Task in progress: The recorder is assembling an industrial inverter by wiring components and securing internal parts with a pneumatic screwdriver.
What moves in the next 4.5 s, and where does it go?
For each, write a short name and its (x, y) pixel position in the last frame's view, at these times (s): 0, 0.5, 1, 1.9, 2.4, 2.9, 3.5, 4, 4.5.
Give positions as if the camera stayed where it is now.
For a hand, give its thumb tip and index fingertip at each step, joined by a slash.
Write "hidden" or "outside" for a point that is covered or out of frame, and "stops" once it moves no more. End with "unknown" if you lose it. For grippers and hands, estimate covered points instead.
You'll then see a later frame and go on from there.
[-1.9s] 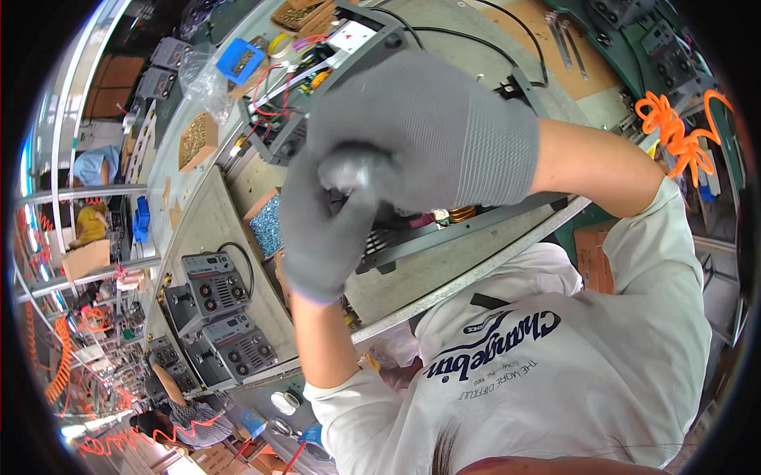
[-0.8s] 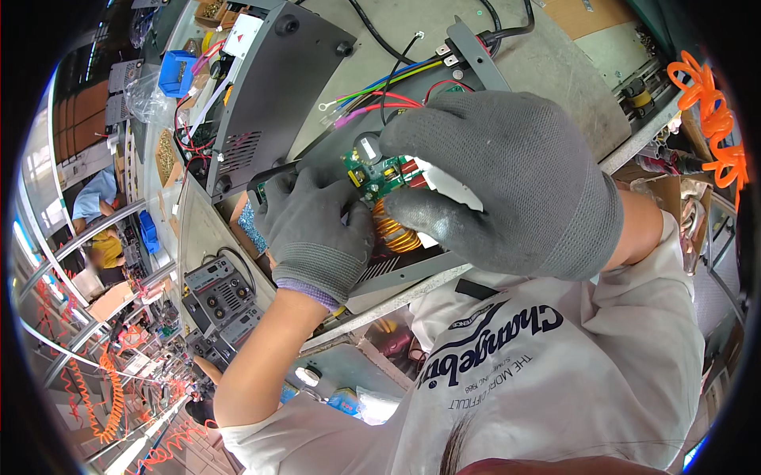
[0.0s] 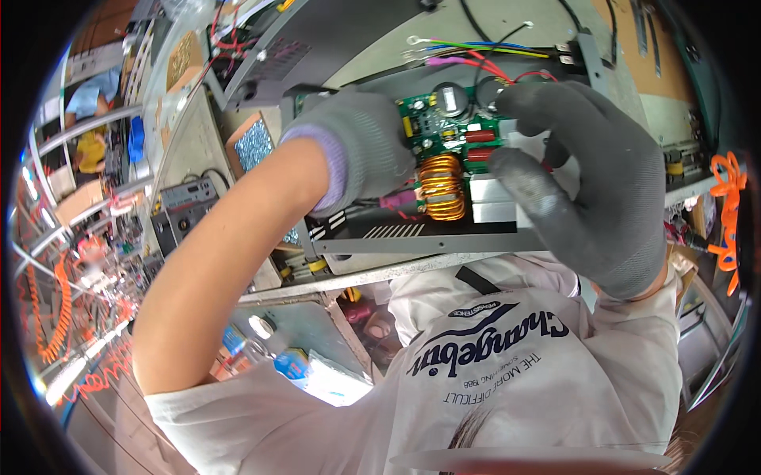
open grey inverter chassis with circuit board: (442, 154) (448, 152) (449, 143) (435, 168) (441, 150) (445, 155) (447, 151) (448, 154) (441, 169)
left hand: (401, 165)/(380, 155) (401, 147)/(377, 138) (401, 147)/(380, 124) (371, 117)/(363, 110) (321, 137)/(295, 109) (340, 148)/(303, 110) (333, 148)/(298, 108) (329, 146)/(302, 105) (314, 207)/(277, 162)
right hand: (500, 162)/(512, 101) (506, 145)/(512, 101) (507, 134)/(512, 98) (365, 60)/(355, 29) (336, 85)/(342, 72) (341, 98)/(358, 78) (349, 91)/(324, 65) (352, 92)/(306, 79) (526, 58)/outside

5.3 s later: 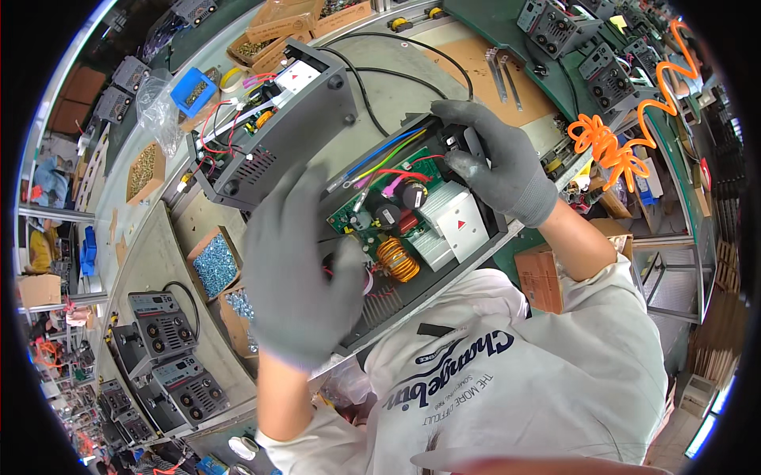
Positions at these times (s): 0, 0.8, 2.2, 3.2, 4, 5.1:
left hand: (336, 236)/(306, 182) (335, 143)/(339, 132) (404, 139)/(409, 130) (405, 123)/(408, 118) (406, 133)/(409, 122) (417, 154)/(411, 142)
right hand: (453, 161)/(442, 112) (411, 148)/(400, 133) (418, 186)/(430, 155) (421, 199)/(424, 173) (407, 224)/(398, 184) (487, 163)/(474, 156)

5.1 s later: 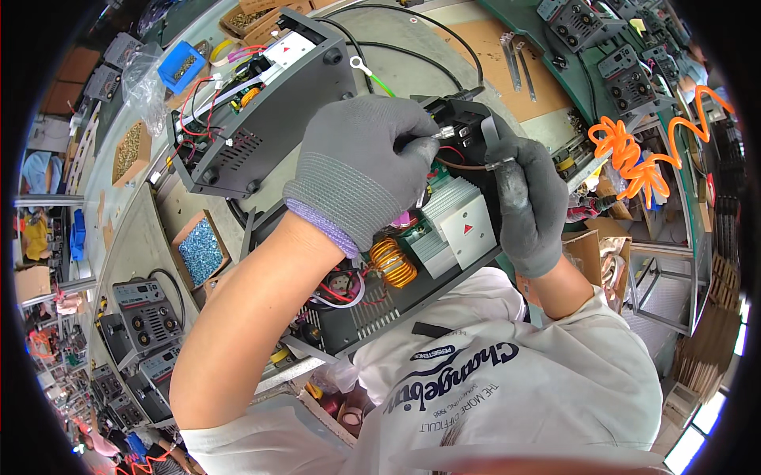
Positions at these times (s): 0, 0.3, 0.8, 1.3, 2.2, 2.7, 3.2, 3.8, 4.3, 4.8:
open grey inverter chassis with circuit board: (386, 237) (391, 240) (395, 247) (399, 240) (379, 247) (388, 247) (382, 228) (373, 225) (378, 222) (382, 222)
left hand: (430, 147)/(423, 132) (432, 148)/(429, 132) (443, 150)/(446, 139) (447, 180)/(450, 164) (425, 140)/(413, 131) (421, 140)/(405, 131) (438, 139)/(430, 130) (332, 175)/(337, 147) (365, 136)/(358, 127) (366, 117)/(375, 113)
right hand: (510, 166)/(495, 155) (512, 172)/(496, 162) (511, 178)/(495, 168) (470, 179)/(486, 125) (478, 158)/(481, 108) (476, 155)/(477, 114) (484, 168)/(487, 156) (429, 131)/(414, 113) (394, 134)/(384, 116) (447, 137)/(437, 111)

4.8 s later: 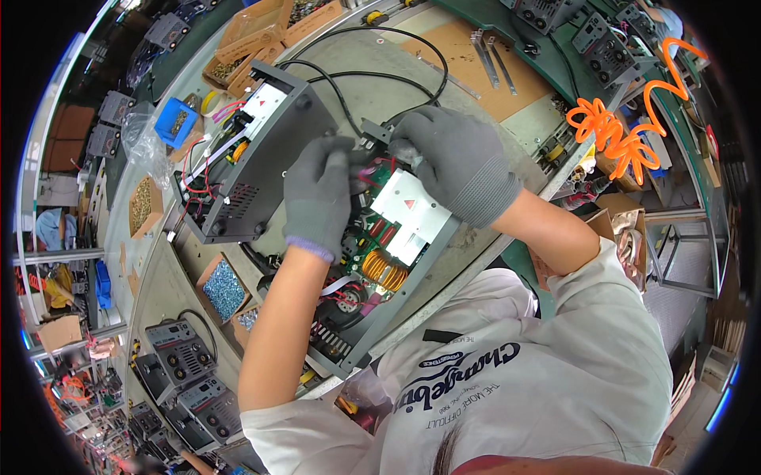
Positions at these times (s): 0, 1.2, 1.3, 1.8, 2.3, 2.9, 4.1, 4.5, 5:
open grey inverter chassis with circuit board: (375, 247) (380, 242) (379, 243) (369, 242) (358, 235) (361, 236) (360, 239) (367, 244) (374, 296)
left hand: (344, 154)/(353, 147) (346, 166)/(342, 164) (346, 165)/(342, 161) (355, 149)/(353, 143) (378, 147)/(373, 126) (355, 160)/(352, 151) (367, 149)/(355, 145) (366, 192)/(342, 187) (271, 194)/(265, 182)
right hand: (421, 158)/(407, 135) (420, 157)/(419, 140) (419, 158)/(417, 141) (415, 174)/(403, 158) (421, 154)/(419, 145) (391, 161)/(394, 110) (398, 157)/(390, 112) (411, 155)/(388, 114) (319, 139)/(296, 108)

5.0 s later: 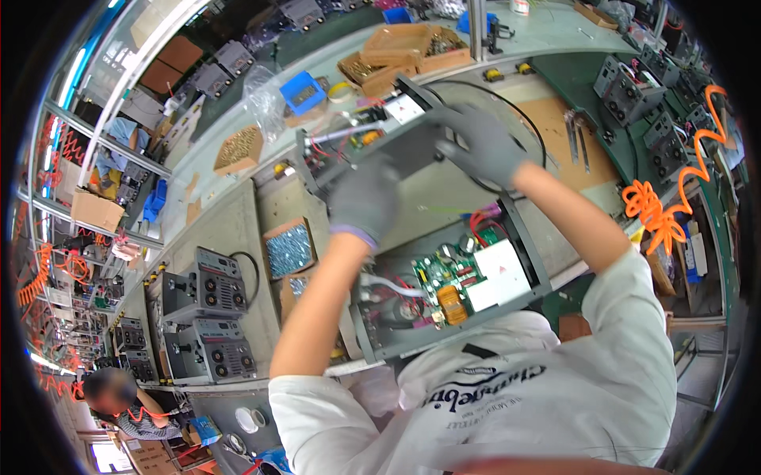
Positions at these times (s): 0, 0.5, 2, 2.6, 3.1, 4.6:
open grey inverter chassis with circuit board: (371, 140) (377, 158) (397, 166) (391, 164) stops
left hand: (391, 176)/(385, 167) (327, 185)/(286, 161) (296, 159)/(306, 149) (326, 157)/(322, 148) (312, 165)/(316, 156) (304, 166)/(314, 157)
right hand: (442, 151)/(431, 121) (416, 181)/(404, 179) (381, 194)/(365, 186) (372, 197)/(364, 188) (377, 186)/(376, 181) (345, 182)/(349, 175)

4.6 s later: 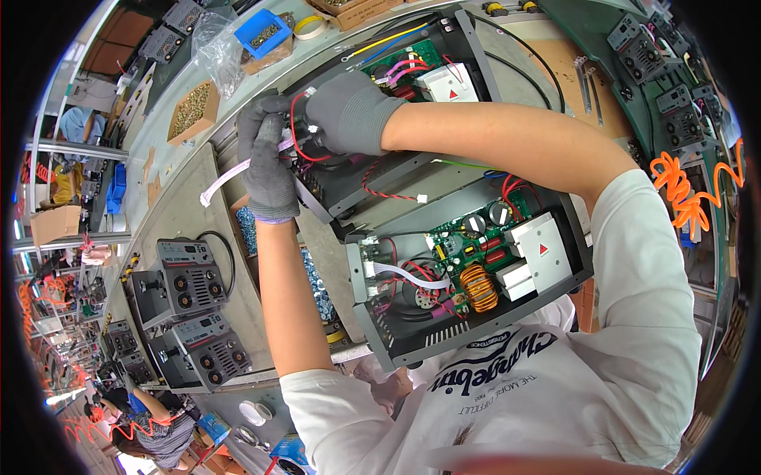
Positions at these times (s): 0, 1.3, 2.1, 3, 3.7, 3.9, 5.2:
open grey inverter chassis with circuit board: (380, 109) (377, 115) (379, 114) (379, 111) (381, 114) (379, 118) (381, 126)
left hand: (272, 118)/(285, 104) (269, 118)/(283, 106) (262, 108)/(275, 91) (256, 113)/(273, 95) (258, 111)/(269, 94) (259, 114)/(271, 95) (249, 106)/(270, 102)
right hand: (328, 133)/(333, 123) (326, 134)/(321, 128) (345, 141)/(289, 143) (321, 132)/(318, 122) (318, 134)/(320, 128) (316, 141)/(319, 135) (300, 125)/(292, 117)

